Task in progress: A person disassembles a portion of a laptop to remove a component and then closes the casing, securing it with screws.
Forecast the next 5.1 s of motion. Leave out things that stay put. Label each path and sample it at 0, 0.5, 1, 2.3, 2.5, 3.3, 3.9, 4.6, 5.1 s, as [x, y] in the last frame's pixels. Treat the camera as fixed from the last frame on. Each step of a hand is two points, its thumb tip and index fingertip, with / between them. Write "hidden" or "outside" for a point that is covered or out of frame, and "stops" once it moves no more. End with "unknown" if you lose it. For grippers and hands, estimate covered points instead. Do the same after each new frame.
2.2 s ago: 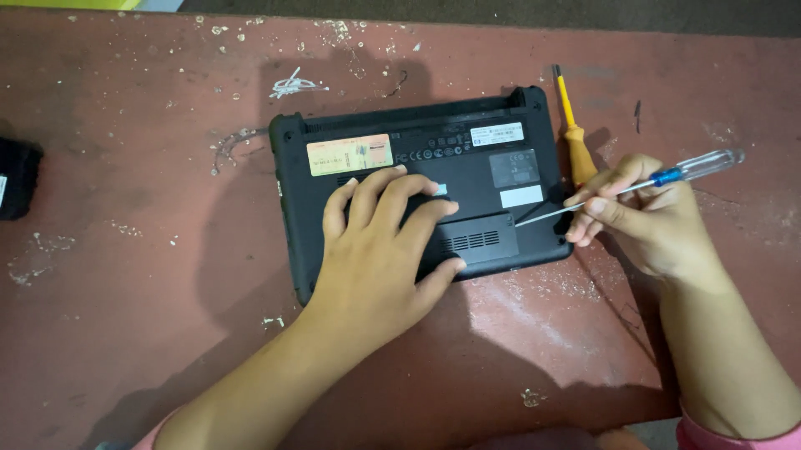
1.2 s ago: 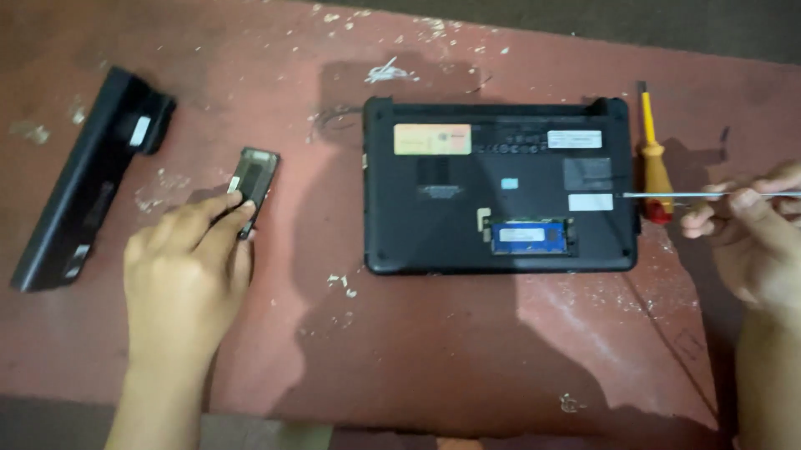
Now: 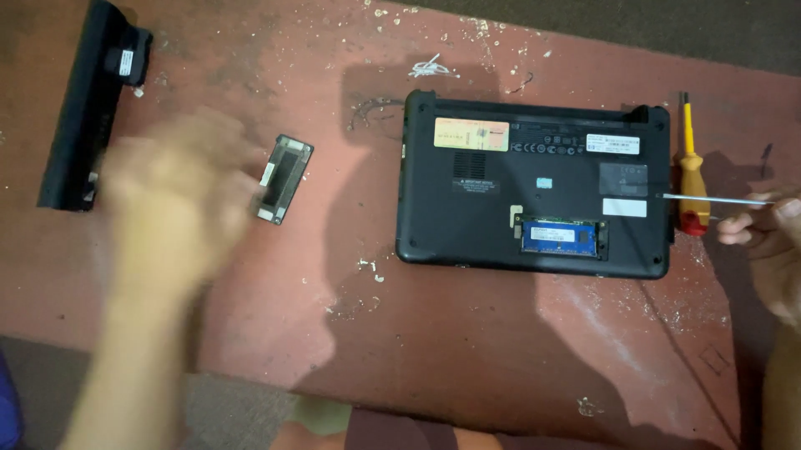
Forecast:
black memory compartment cover: [283, 180] [159, 136] [162, 130] [186, 127] stops
screwdriver with clear blue handle: [773, 204] [772, 193] hidden [723, 191] stops
blue RAM module: [558, 236] [558, 236] [558, 236] [562, 228] [563, 230] [521, 125] [156, 121] [186, 120] [218, 118]
left hand: [228, 187]/[243, 155] [213, 202]/[169, 143] [213, 196]/[165, 143] [514, 285]/[531, 225] [521, 282]/[528, 221] [469, 126]/[469, 128] [155, 140]/[140, 132] unknown
right hand: [779, 208]/[764, 206] [794, 224]/[765, 197] unknown

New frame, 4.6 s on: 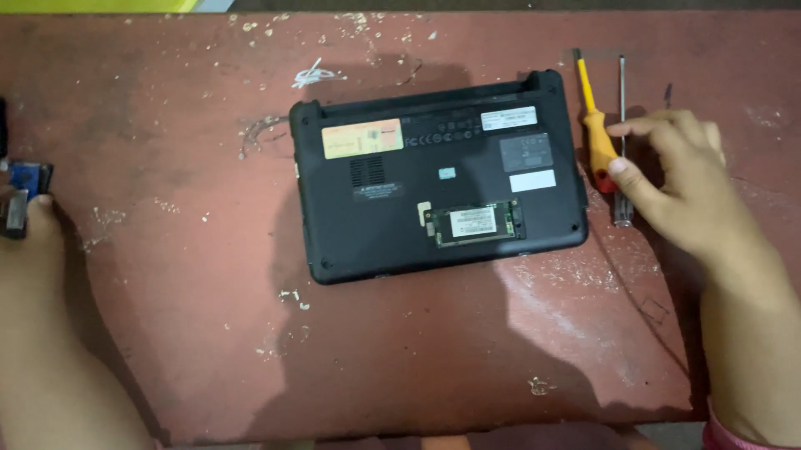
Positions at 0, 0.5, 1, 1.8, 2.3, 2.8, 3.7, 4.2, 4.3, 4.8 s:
yellow screwdriver with red cap: [595, 122] [600, 131] [692, 215] [692, 273] [692, 250] hidden hidden hidden hidden hidden
right hand: [619, 163]/[614, 128] [624, 171]/[609, 167] [744, 203]/[711, 201] [711, 309]/[711, 261] [704, 313]/[700, 253] [663, 220]/[705, 182] [766, 106]/[721, 88] [705, 115]/[706, 96] [712, 113]/[707, 96] [764, 100]/[703, 86]

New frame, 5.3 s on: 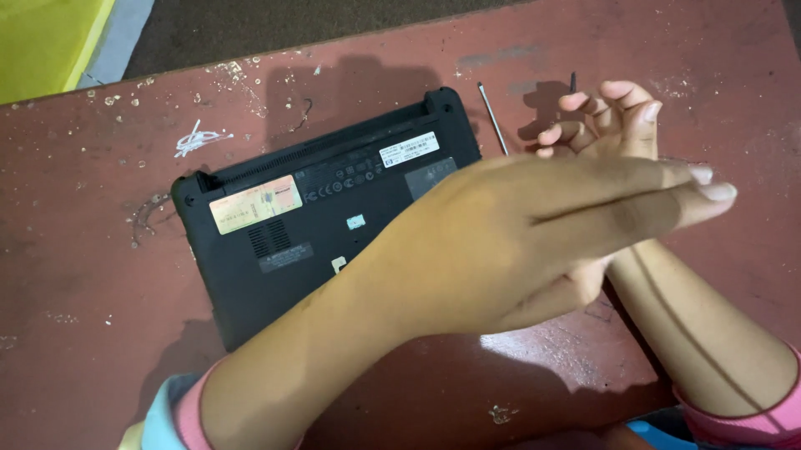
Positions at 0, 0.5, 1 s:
left hand: [580, 220]/[700, 203] [588, 226]/[682, 200] [673, 266]/[619, 245]
right hand: [658, 105]/[605, 89] [640, 106]/[607, 93] [635, 102]/[605, 92]

